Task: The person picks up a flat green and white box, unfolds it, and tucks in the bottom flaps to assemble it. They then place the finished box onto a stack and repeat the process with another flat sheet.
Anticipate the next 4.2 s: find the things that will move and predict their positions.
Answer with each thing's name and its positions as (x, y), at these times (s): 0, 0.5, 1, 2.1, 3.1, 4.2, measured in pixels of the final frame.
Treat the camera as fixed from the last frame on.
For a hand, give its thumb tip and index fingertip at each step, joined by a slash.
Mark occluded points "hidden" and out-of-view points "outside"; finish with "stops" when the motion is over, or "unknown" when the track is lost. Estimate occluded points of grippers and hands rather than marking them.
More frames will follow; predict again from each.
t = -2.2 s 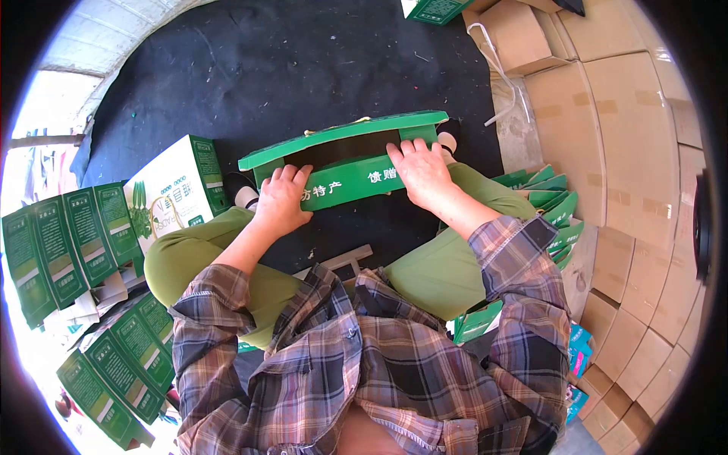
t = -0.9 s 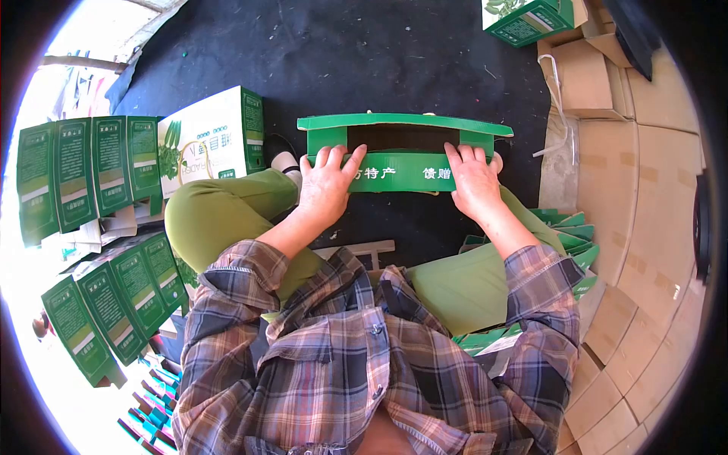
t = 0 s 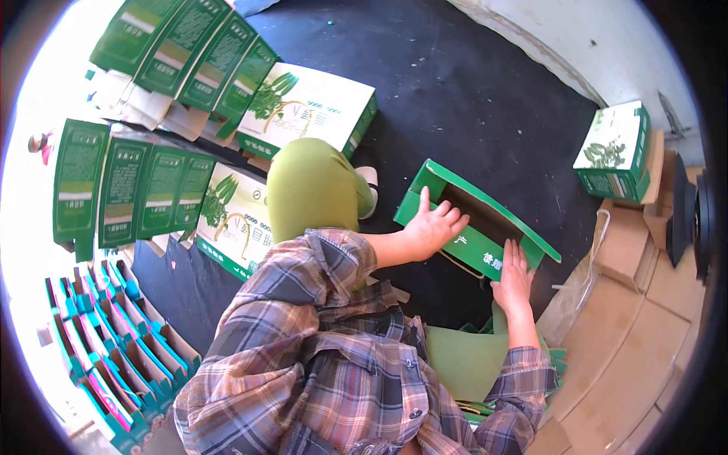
green and white gift box: (478, 224) (486, 187) (537, 82) (234, 231) (254, 239) (219, 207)
left hand: (436, 236)/(466, 212) (458, 216)/(463, 173) (499, 142)/(458, 67) (216, 268)/(226, 259) (226, 202)/(209, 187) (455, 226)/(474, 211)
right hand: (496, 281)/(511, 237) (551, 242)/(564, 221) (587, 235)/(595, 222) (545, 240)/(550, 226) (578, 273)/(587, 257) (427, 401)/(426, 401)

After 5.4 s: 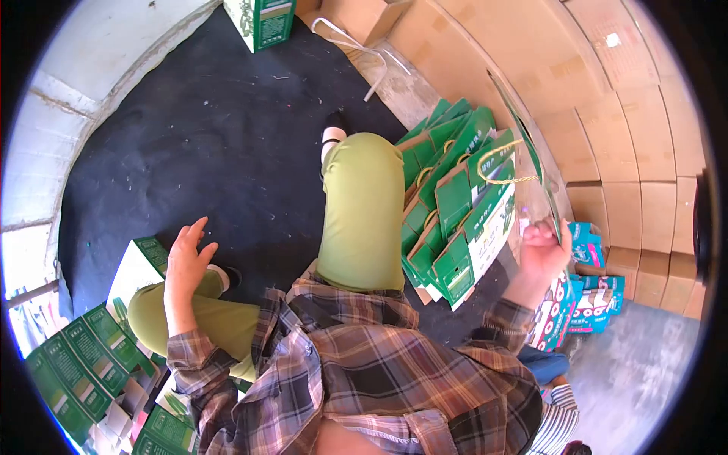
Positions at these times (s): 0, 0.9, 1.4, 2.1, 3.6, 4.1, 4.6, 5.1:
green and white gift box: (532, 159) (199, 145) (196, 172) (190, 179) (152, 182) (195, 191) (204, 180) (218, 169)
left hand: (212, 244)/(204, 215) (123, 233)/(120, 226) (136, 208)/(132, 209) (145, 221)/(135, 216) (96, 236)/(68, 220) (126, 238)/(118, 233) (131, 241)/(124, 240) (152, 244)/(153, 237)
right hand: (565, 220)/(559, 215) (309, 48)/(291, 72) (264, 78)/(283, 50) (256, 80)/(259, 68) (201, 140)/(201, 132) (208, 152)/(206, 145) (297, 77)/(333, 21) (304, 78)/(300, 50)

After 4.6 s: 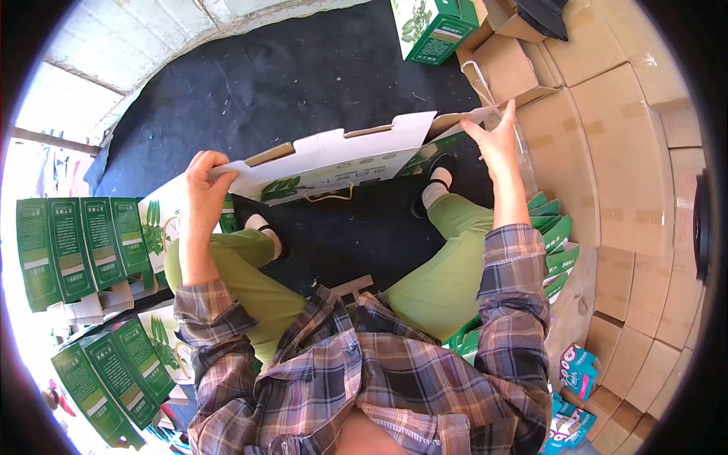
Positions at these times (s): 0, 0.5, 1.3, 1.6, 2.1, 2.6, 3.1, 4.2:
green and white gift box: (347, 163) (359, 159) (343, 157) (347, 155) (344, 156) (331, 157) (334, 167) (344, 180)
left hand: (231, 172)/(225, 166) (258, 189)/(264, 184) (267, 168)/(246, 156) (279, 168)/(279, 127) (291, 180)/(287, 127) (254, 152)/(221, 119) (278, 177)/(277, 166) (295, 177)/(277, 147)
right hand: (463, 121)/(512, 92) (461, 122)/(466, 94) (443, 124)/(438, 98) (439, 120)/(440, 93) (406, 152)/(406, 113) (411, 151)/(399, 105) (409, 148)/(404, 96) (398, 162)/(402, 129)

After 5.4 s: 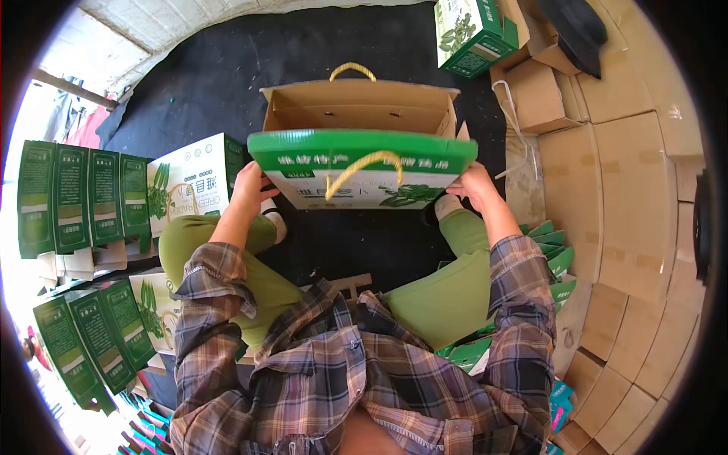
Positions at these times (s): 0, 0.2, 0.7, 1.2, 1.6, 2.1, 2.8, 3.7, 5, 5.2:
green and white gift box: (362, 148) (361, 157) (364, 156) (363, 159) (362, 159) (361, 161) (362, 162) (361, 161) (174, 97) (153, 149)
left hand: (263, 151)/(273, 156) (276, 164)/(278, 167) (280, 150)/(278, 139) (301, 173)/(293, 146) (297, 162)/(294, 137) (310, 186)/(312, 153) (305, 188)/(314, 151) (313, 189)/(318, 147) (138, 139)/(152, 128) (140, 183)/(154, 176)
right hand: (451, 156)/(445, 155) (440, 171)/(438, 168) (449, 153)/(444, 145) (442, 144)/(438, 144) (429, 173)/(432, 144) (414, 196)/(414, 149) (417, 192)/(414, 153) (415, 189)/(410, 153) (442, 150)/(444, 126) (439, 156)/(440, 132)

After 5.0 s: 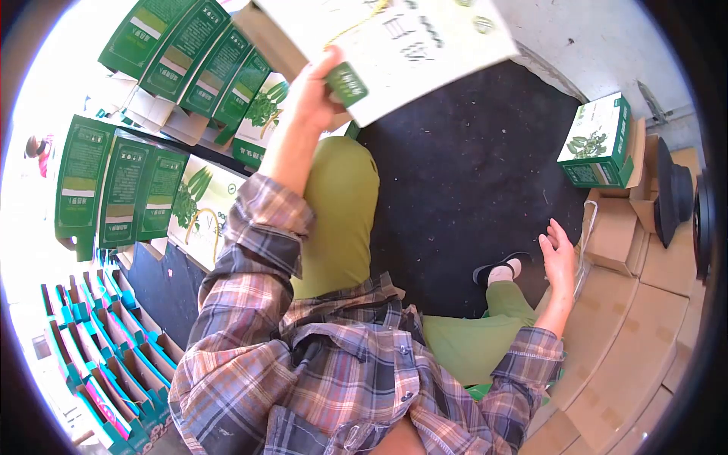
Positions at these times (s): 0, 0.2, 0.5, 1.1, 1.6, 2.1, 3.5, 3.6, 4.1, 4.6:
green and white gift box: (381, 40) (312, 64) (291, 107) (295, 98) (306, 95) stops
green and white gift box: hidden hidden hidden hidden hidden (499, 423) (480, 424) (488, 423) (563, 438) (642, 357)
left hand: (331, 46)/(342, 47) (285, 83)/(296, 87) (273, 124)/(286, 129) (278, 121)/(283, 126) (445, 139)/(460, 114) (447, 208)/(469, 189) unknown
right hand: (543, 235)/(553, 217) (537, 237)/(546, 219) (532, 237)/(541, 219) (526, 239)/(536, 221) (536, 239)/(548, 221) (549, 365)/(554, 363) (436, 425)/(432, 422) (447, 435)/(444, 432) (535, 452)/(533, 450) (561, 352)/(579, 332)

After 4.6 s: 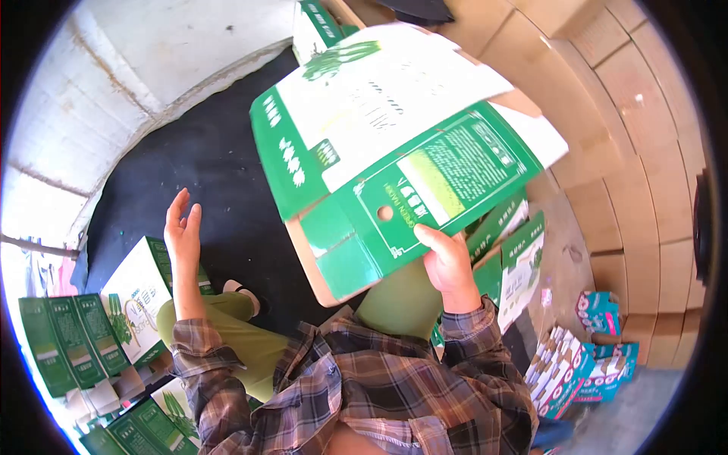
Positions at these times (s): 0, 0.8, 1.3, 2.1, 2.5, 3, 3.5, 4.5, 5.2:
green and white gift box: (398, 154) (232, 175) (221, 178) (250, 191) (246, 193) (252, 189) (241, 197) (241, 205) (228, 205)
left hand: (196, 204)/(185, 188) (158, 215)/(156, 208) (172, 222)/(167, 209) (203, 240)/(195, 233) (199, 225)/(192, 208) (209, 223)/(205, 217) (216, 230)/(215, 218) (234, 222)/(216, 182) (215, 216)/(197, 186)
right hand: (420, 224)/(420, 186) (353, 124)/(367, 108) (357, 117)/(399, 107) (387, 134)/(401, 115) (385, 135)/(388, 120) (366, 141)/(358, 114) (356, 147)/(348, 122) (342, 157)/(339, 128) (334, 181)/(313, 139)

